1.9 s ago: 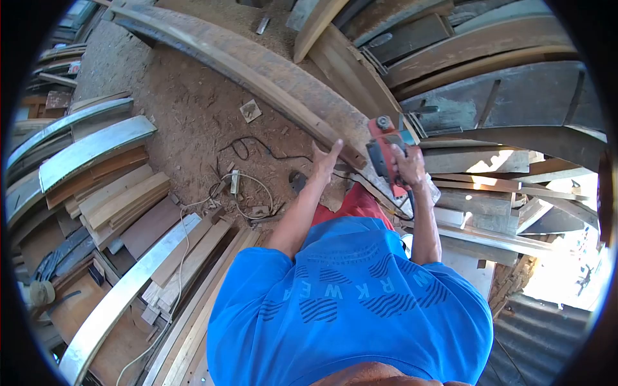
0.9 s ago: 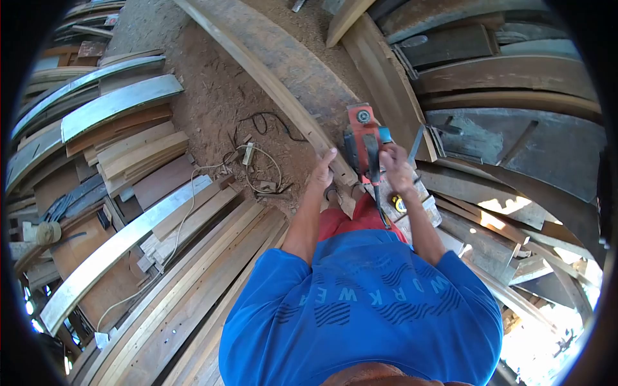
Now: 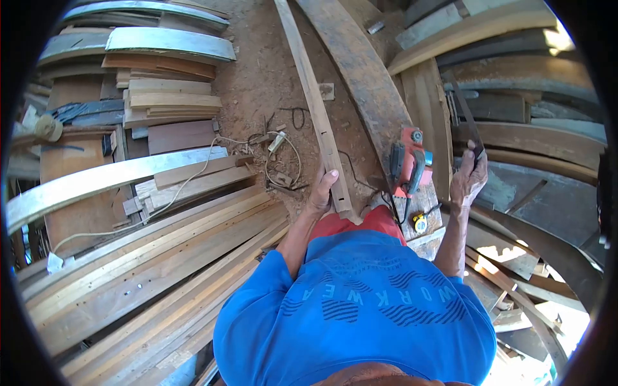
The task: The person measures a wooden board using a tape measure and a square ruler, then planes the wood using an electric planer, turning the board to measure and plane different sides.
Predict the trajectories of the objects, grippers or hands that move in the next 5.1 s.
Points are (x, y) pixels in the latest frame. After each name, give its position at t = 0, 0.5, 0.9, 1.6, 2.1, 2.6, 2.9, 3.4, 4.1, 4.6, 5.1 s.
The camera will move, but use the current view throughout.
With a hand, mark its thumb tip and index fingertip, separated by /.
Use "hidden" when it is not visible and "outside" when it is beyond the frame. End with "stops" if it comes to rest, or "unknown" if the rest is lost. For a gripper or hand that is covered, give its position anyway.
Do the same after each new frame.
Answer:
long wooden board with mortises: (314, 101) (259, 126) (268, 129) (267, 112) (262, 133) (262, 126) (248, 120) (128, 187) (129, 226) (127, 148) (173, 72)
metal square ruler with black handle: (466, 116) (222, 134) (220, 139) (217, 108) (204, 193) (201, 192) (187, 183) outside hidden (52, 184) (68, 160)
left hand: (336, 173)/(339, 157) (283, 232)/(298, 206) (287, 223)/(293, 192) (272, 211)/(296, 189) (264, 214)/(308, 193) (266, 207)/(315, 194) (262, 210)/(314, 195) (151, 242)/(234, 190) (147, 245)/(186, 245) (174, 252)/(256, 204) (200, 186)/(267, 149)
right hand: (471, 152)/(469, 144) (288, 129)/(285, 123) (283, 122)/(280, 118) (278, 96)/(278, 90) (286, 179)/(285, 174) (295, 168)/(299, 162) (297, 156)/(299, 149) (510, 116)/(510, 103) (563, 133)/(558, 118) (188, 70)/(180, 53) (209, 64)/(213, 53)

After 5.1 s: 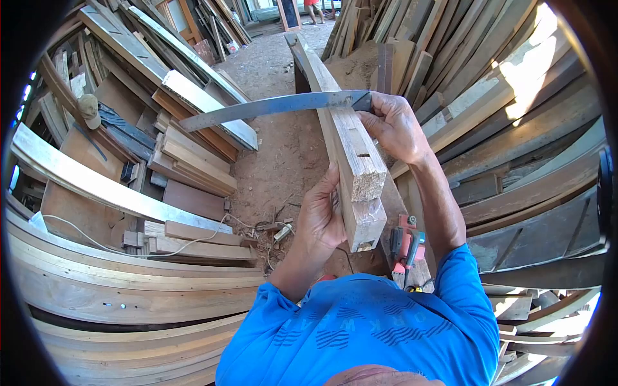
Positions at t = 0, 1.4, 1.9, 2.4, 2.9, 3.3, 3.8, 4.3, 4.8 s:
long wooden board with mortises: (338, 111) (359, 91) (365, 128) (369, 139) (380, 120) (369, 126) (356, 159) (351, 148) (367, 180)
red electric planer: (407, 244) (407, 244) (407, 244) (407, 244) (407, 244) (407, 244) (407, 244) (407, 244) (412, 213)
metal square ruler with black handle: (290, 101) (433, 272) (437, 283) (436, 282) (441, 274) stops
left hand: (327, 168)/(360, 163) (352, 116)/(378, 117) (353, 163)/(378, 164) (373, 169)/(382, 169) (364, 123)/(378, 120) (349, 125)/(367, 123) (360, 221)/(371, 222) (383, 228)/(361, 212) (387, 208)/(368, 194)
right hand: (354, 116)/(353, 113) (423, 292)/(426, 291) (422, 300)/(427, 296) (432, 284)/(440, 286) (418, 196)/(413, 187) (413, 175)/(390, 173) (381, 229)/(380, 227) (385, 259)/(389, 255) (409, 229)/(416, 222)

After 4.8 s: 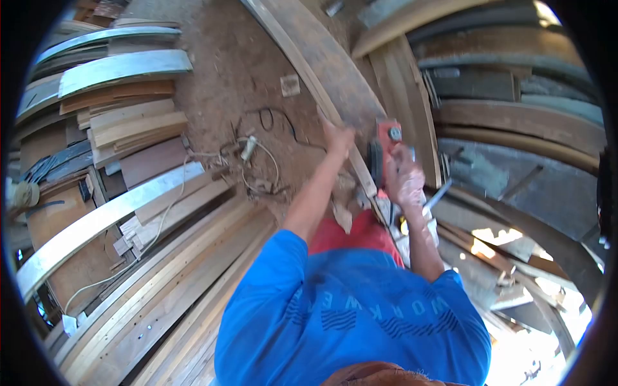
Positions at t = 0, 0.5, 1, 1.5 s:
long wooden board with mortises: (314, 89) (326, 109) (328, 111) (325, 104)
red electric planer: (388, 154) (407, 170) (410, 192) (370, 182)
left hand: (353, 126)/(322, 106) (351, 128)/(317, 108) (370, 214)/(371, 202) (379, 245)/(386, 239)
right hand: (388, 162)/(398, 150) (396, 177)/(398, 171) (409, 193)/(400, 196) (375, 204)/(378, 200)

